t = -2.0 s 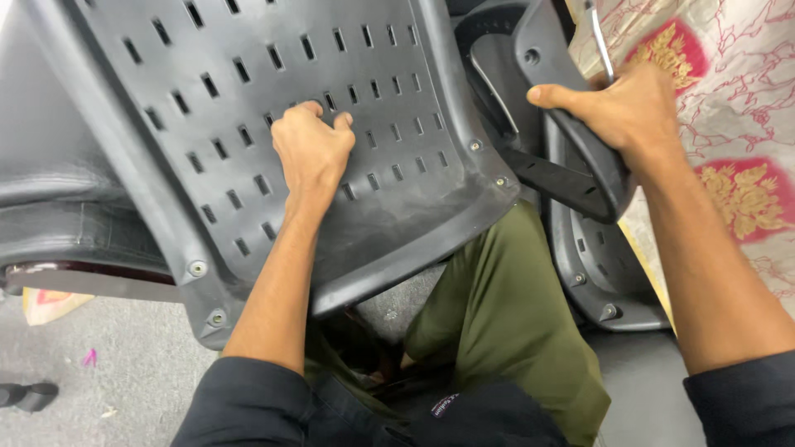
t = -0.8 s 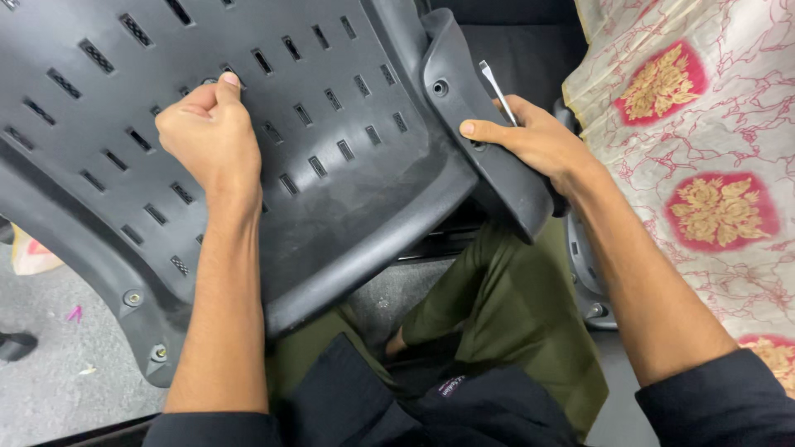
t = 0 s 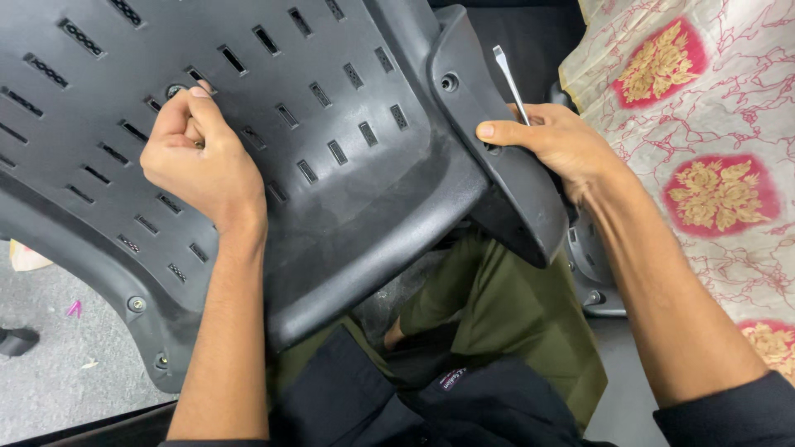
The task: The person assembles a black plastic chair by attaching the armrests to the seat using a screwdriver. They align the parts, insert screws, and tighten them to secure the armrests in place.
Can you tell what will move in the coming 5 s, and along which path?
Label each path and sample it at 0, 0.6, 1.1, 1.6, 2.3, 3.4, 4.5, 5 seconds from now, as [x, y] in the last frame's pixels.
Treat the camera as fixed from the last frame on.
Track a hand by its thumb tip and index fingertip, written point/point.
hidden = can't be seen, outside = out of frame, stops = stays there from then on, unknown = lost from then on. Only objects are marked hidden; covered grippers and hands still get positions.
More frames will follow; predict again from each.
black slotted plastic chair seat: [202, 122] [205, 136] [197, 150] [192, 149] [192, 149] [192, 149] [192, 149] [143, 167]
black plastic armrest: [499, 147] [495, 156] [483, 152] [481, 160] [471, 169] [455, 147] stops
black-handled flathead screwdriver: [527, 122] [526, 134] [520, 128] [518, 139] [512, 145] [492, 107] [511, 58] [490, 74]
small brass screw: [211, 89] hidden hidden hidden [382, 51] [418, 44] [441, 43] [457, 94]
left hand: [195, 86]/[217, 100] [197, 106]/[218, 115] [202, 120]/[212, 145] [372, 64]/[361, 99] [379, 18]/[403, 21] [428, 18]/outside [436, 47]/outside outside/[367, 33]
right hand: [484, 133]/[480, 133] [478, 143]/[478, 133] [463, 139]/[473, 90] [464, 152]/[472, 99] [452, 158]/[466, 103] [431, 122]/[452, 78] [451, 45]/[457, 47] [445, 70]/[445, 102]

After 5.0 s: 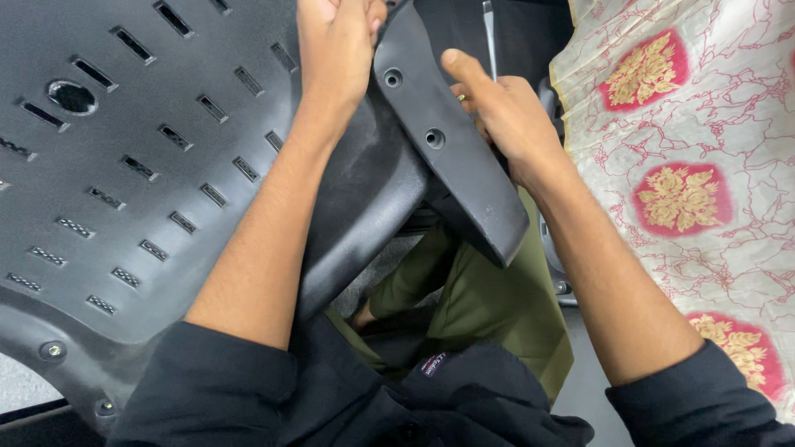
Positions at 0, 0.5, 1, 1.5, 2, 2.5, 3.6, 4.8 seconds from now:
black slotted plastic chair seat: [137, 139] [124, 142] [122, 145] [124, 145] [119, 151] hidden [137, 146] [131, 137]
black plastic armrest: [447, 149] [426, 160] [428, 160] [424, 162] [437, 148] [451, 141] stops
black-handled flathead screwdriver: [494, 79] [477, 101] [476, 101] [470, 100] [480, 93] [477, 69] [512, 70] [441, 60]
small brass screw: [460, 96] hidden hidden hidden hidden hidden hidden [385, 61]
left hand: outside/[376, 23] [351, 11]/[333, 11] [353, 19]/[334, 12] [362, 25]/[332, 36] [359, 4]/[346, 9] unknown
right hand: [452, 70]/[446, 102] [411, 96]/[429, 129] [411, 101]/[415, 114] [412, 104]/[415, 114] [421, 89]/[418, 104] [428, 71]/[417, 85] [450, 52]/[448, 54] [399, 69]/[400, 48]

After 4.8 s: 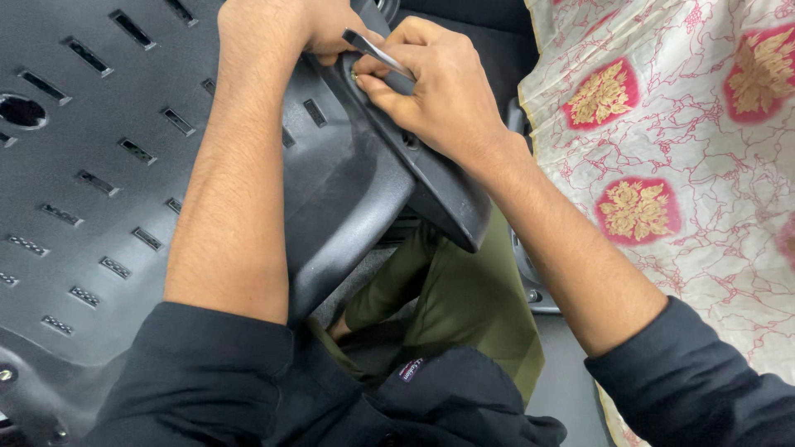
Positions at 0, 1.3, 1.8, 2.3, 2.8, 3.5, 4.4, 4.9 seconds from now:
black slotted plastic chair seat: [99, 155] [104, 158] [103, 154] [111, 140] [107, 137] [111, 134] stops
black plastic armrest: [422, 149] [421, 150] [419, 150] [411, 153] [412, 135] [415, 136] stops
black-handled flathead screwdriver: [407, 75] [401, 69] [395, 70] [384, 63] [438, 83] [463, 96] [461, 77] [430, 80]
left hand: [366, 65]/[319, 60] [333, 57]/[322, 43] [349, 53]/[316, 27] [344, 50]/[321, 25] [385, 51]/[321, 47] [384, 49]/[328, 33] [389, 52]/[332, 23] [390, 56]/[331, 53]
right hand: [368, 84]/[367, 64] [365, 80]/[366, 46] [364, 78]/[373, 52] [366, 73]/[369, 44] [413, 65]/[419, 31] [453, 112]/[428, 77] [472, 95]/[471, 61] [463, 105]/[459, 83]

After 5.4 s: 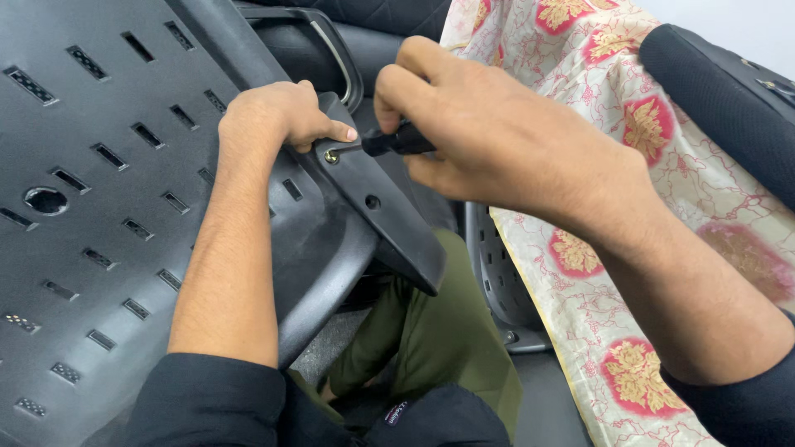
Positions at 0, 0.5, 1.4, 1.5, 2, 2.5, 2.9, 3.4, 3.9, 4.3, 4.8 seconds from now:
black-handled flathead screwdriver: [388, 144] [375, 146] [377, 133] [381, 134] [371, 152] [364, 150] [371, 151] [382, 150] [380, 149] [382, 140] [364, 146]
right hand: [411, 159]/[398, 115] [390, 166]/[392, 127] [386, 166]/[403, 116] [392, 163]/[403, 107] [395, 176]/[389, 128] [392, 163]/[380, 135] [395, 176]/[385, 128] [407, 173]/[398, 126] [390, 167]/[392, 123] [406, 162]/[398, 111] [408, 160]/[388, 142]

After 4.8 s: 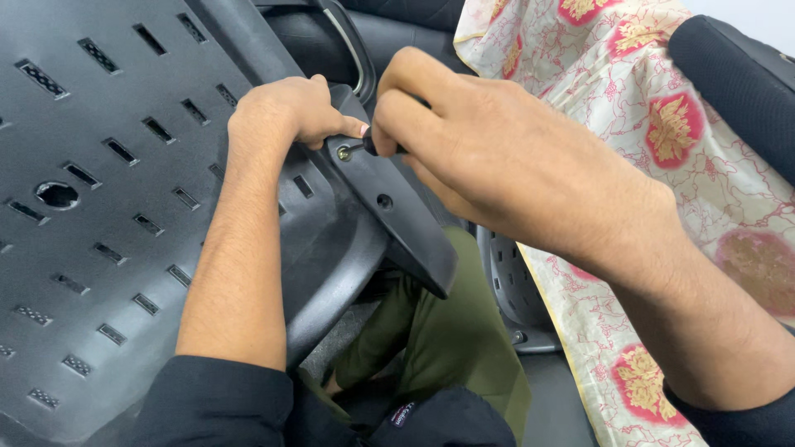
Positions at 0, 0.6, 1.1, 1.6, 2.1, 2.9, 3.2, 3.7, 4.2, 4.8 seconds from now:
black-handled flathead screwdriver: [375, 143] [392, 137] [397, 144] [398, 155] [396, 151] [405, 128] [401, 133] [415, 106] [433, 69] [445, 203]
left hand: [360, 135]/[310, 115] [363, 136]/[314, 115] [364, 135]/[316, 110] [364, 135]/[314, 111] [366, 133]/[315, 106] [371, 126]/[318, 131] [366, 142]/[315, 143] [364, 141]/[314, 145] [365, 143]/[315, 147] [367, 144]/[319, 140]
right hand: [421, 158]/[400, 140] [391, 162]/[407, 116] [417, 165]/[414, 117] [415, 179]/[410, 135] [400, 179]/[410, 134] [411, 149]/[419, 102] [404, 156]/[407, 106] [408, 119]/[429, 60] outside/[441, 21] [360, 167]/[395, 189]

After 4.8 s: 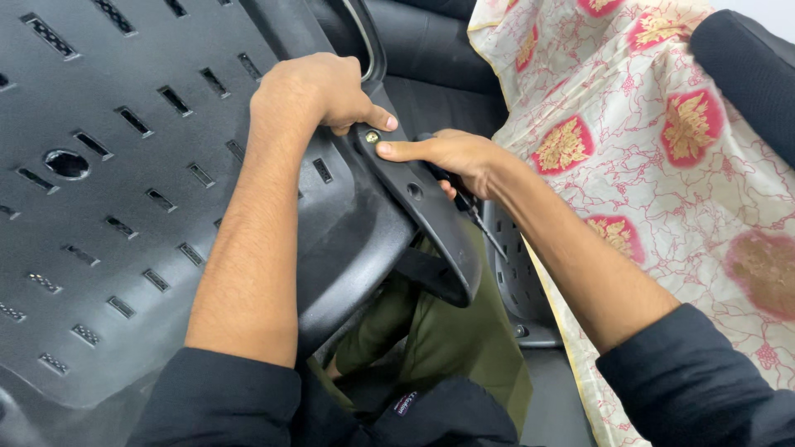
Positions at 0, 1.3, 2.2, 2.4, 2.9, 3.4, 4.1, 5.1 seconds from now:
black plastic armrest: [421, 195] [411, 200] [437, 177] [440, 175] [435, 179] [435, 175] [441, 185] [392, 177]
black-handled flathead screwdriver: [462, 194] [451, 198] [464, 129] [447, 124] [430, 108] [423, 106] [413, 114] [380, 105]
small brass screw: [371, 137] [371, 137] [371, 137] [400, 117] hidden hidden hidden hidden
left hand: [387, 129]/[339, 123] [377, 143]/[347, 101] [399, 104]/[377, 134] [399, 93]/[379, 130] [394, 84]/[384, 126] [391, 83]/[378, 126] [396, 80]/[376, 119] [331, 83]/[318, 93]
right hand: [380, 152]/[412, 177] [387, 164]/[408, 174] [412, 134]/[427, 108] [407, 126]/[415, 100] [395, 126]/[405, 120] [393, 119]/[405, 114] [381, 131]/[394, 116] [337, 119]/[335, 77]

